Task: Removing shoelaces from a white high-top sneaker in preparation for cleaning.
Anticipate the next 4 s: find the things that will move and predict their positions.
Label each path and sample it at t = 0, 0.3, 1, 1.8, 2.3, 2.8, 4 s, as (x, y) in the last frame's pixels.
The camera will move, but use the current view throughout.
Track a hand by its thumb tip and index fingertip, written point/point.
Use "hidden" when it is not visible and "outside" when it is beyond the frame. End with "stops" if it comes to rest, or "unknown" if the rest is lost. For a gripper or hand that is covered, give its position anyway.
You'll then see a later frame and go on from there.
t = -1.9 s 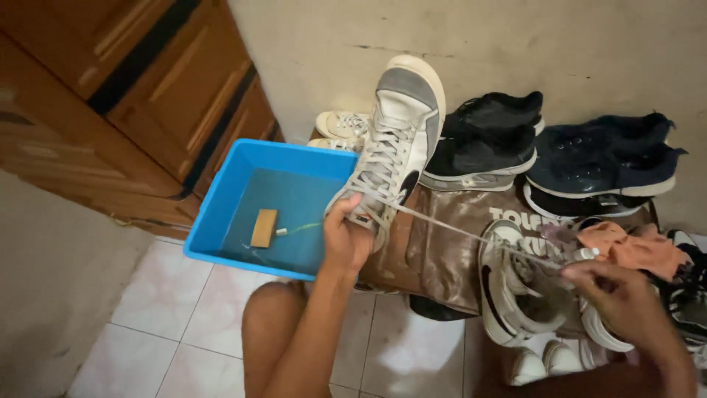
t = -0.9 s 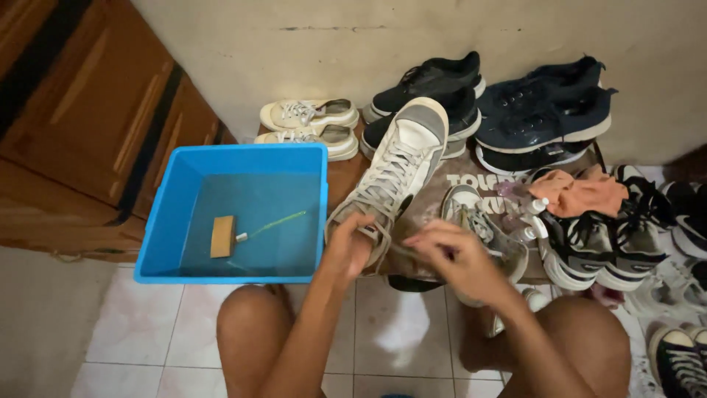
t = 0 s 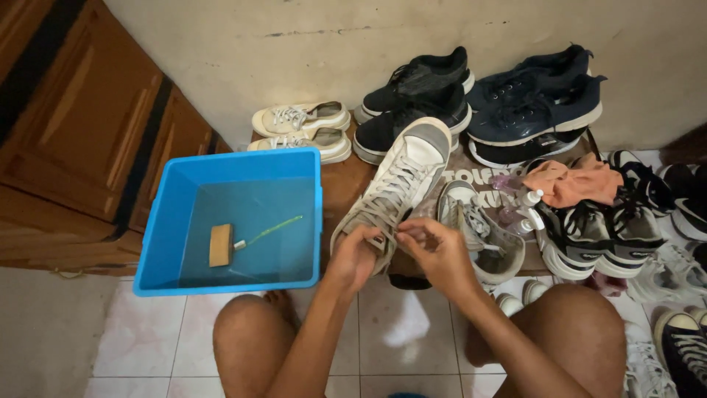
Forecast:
white high-top sneaker with black swoosh: (395, 190) (400, 197) (382, 201) (384, 214) (396, 218) (401, 222) (402, 186)
off-white shoelace: (388, 219) (398, 217) (390, 218) (402, 224) (398, 228) (408, 230) (388, 230)
left hand: (382, 227)/(378, 231) (397, 235)/(393, 237) (391, 241)/(397, 249) (411, 248)/(407, 257) (394, 247)/(391, 251) (404, 246)/(405, 253) (364, 225)/(381, 206)
right hand: (395, 239)/(396, 230) (404, 237)/(405, 229) (394, 246)/(398, 237) (409, 250)/(416, 233) (410, 259)/(404, 255) (413, 257)/(413, 254) (409, 262)/(388, 257)

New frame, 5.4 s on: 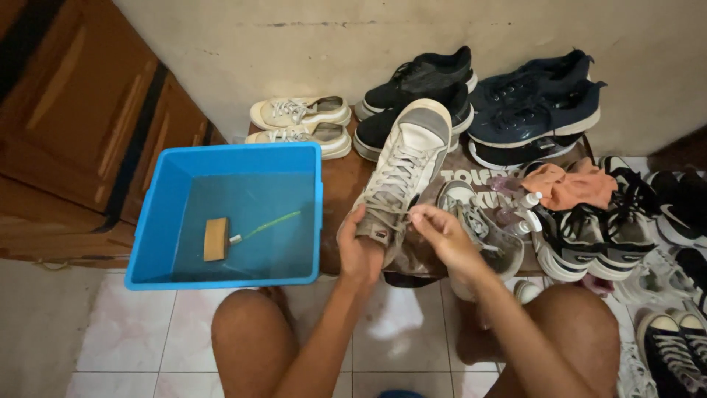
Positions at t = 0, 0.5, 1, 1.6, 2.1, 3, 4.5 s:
white high-top sneaker with black swoosh: (401, 175) (394, 179) (411, 187) (407, 205) (407, 219) (401, 222) (406, 211)
off-white shoelace: (393, 205) (389, 209) (399, 219) (418, 214) (413, 221) (414, 255) (409, 228)
left hand: (359, 201)/(373, 192) (371, 213)/(377, 209) (394, 233)/(388, 230) (385, 237)/(392, 230) (391, 241)/(399, 236) (409, 244)/(397, 237) (372, 212)/(380, 205)
right hand: (416, 214)/(404, 217) (405, 237)/(405, 233) (417, 237)/(407, 218) (515, 175)/(510, 162) (507, 123)/(500, 126) (403, 232)/(404, 233) (442, 245)/(448, 245)

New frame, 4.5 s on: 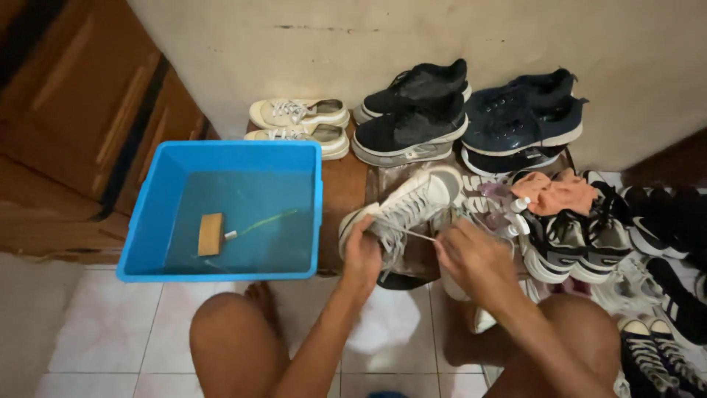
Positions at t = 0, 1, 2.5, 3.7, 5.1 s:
white high-top sneaker with black swoosh: (402, 211) (381, 168) (394, 187) (411, 182) (386, 186)
off-white shoelace: (405, 227) (374, 185) (404, 228) (394, 208) (396, 216)
left hand: (369, 211)/(377, 205) (358, 203)/(352, 203) (366, 214)/(372, 203) (390, 219)/(366, 238) (390, 242)/(376, 253)
right hand: (438, 244)/(443, 244) (442, 249)/(444, 232) (497, 278)/(494, 276) (408, 241)/(412, 238) (405, 244)/(437, 234)

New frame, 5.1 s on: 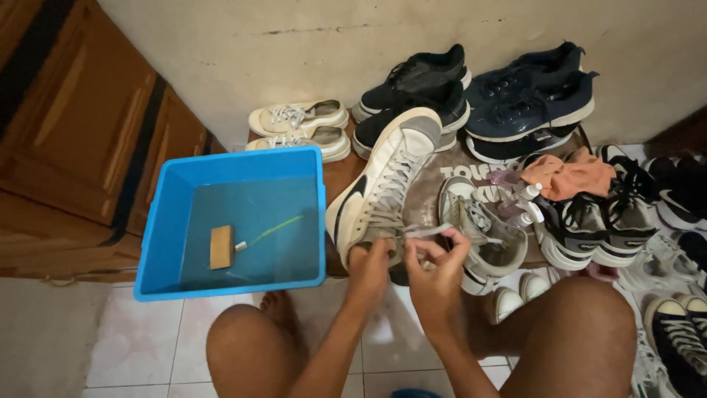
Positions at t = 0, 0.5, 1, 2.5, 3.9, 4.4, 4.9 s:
white high-top sneaker with black swoosh: (383, 186) (373, 195) (385, 188) (397, 183) (393, 165) (397, 179) (405, 187)
off-white shoelace: (395, 216) (386, 206) (390, 207) (441, 210) (423, 216) (400, 222) (399, 217)
left hand: (392, 242)/(379, 255) (394, 232)/(388, 247) (395, 235)/(386, 247) (390, 228)/(398, 230) (360, 216)/(374, 198) (363, 215)/(364, 213) (374, 215)/(366, 224)
right hand: (407, 243)/(439, 230) (394, 244)/(396, 240) (408, 235)/(414, 239) (635, 127)/(635, 129) (538, 238)/(527, 259) (446, 256)/(441, 247) (417, 243)/(420, 235)

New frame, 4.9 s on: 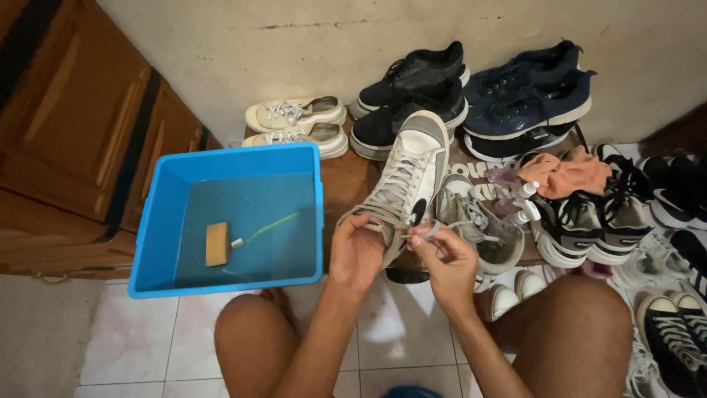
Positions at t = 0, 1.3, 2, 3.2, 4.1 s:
white high-top sneaker with black swoosh: (403, 182) (388, 185) (408, 174) stops
off-white shoelace: (395, 213) (391, 205) (399, 201) (399, 196) (401, 207)
left hand: (372, 210)/(364, 219) (383, 230)/(390, 230) (365, 222)/(378, 213) (375, 226)/(383, 224) (366, 226)/(381, 200)
right hand: (413, 239)/(416, 231) (411, 244)/(409, 237) (420, 235)/(424, 216) (404, 272)/(396, 261) (416, 262)/(423, 241)

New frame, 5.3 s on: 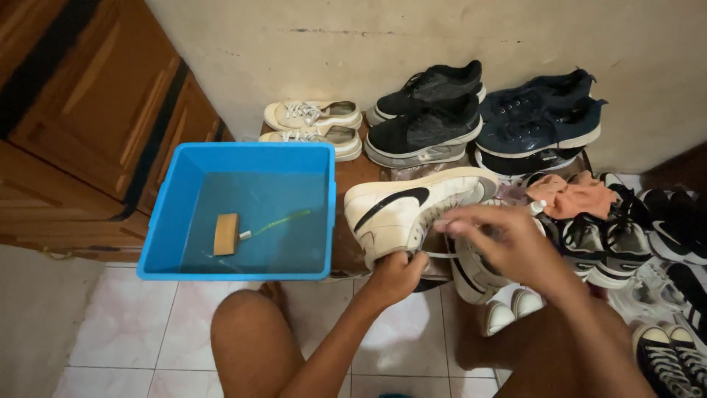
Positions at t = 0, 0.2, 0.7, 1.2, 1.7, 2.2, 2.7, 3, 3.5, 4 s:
white high-top sneaker with black swoosh: (409, 210) (409, 211) (413, 214) (416, 216) (418, 225) (407, 212) (408, 209) (407, 205) (418, 209) (411, 204)
off-white shoelace: (433, 227) (434, 222) (432, 219) (426, 230) (416, 253) (427, 218) (432, 217) (429, 214) (418, 219) (404, 216)
left hand: (426, 254)/(413, 281) (425, 255)/(407, 284) (424, 258)/(409, 282) (419, 261)/(415, 279) (426, 256)/(429, 248) (428, 257)/(431, 262) (432, 253)/(433, 259) (398, 212)/(392, 219) (391, 214)/(394, 210) (371, 215)/(392, 199)
right hand: (457, 230)/(447, 213) (438, 237)/(426, 235) (421, 232)/(425, 240) (416, 241)/(409, 237) (417, 231)/(415, 224) (414, 242)/(418, 239) (426, 243)/(423, 246) (495, 230)/(496, 228) (434, 246)/(435, 234) (406, 272)/(406, 265)

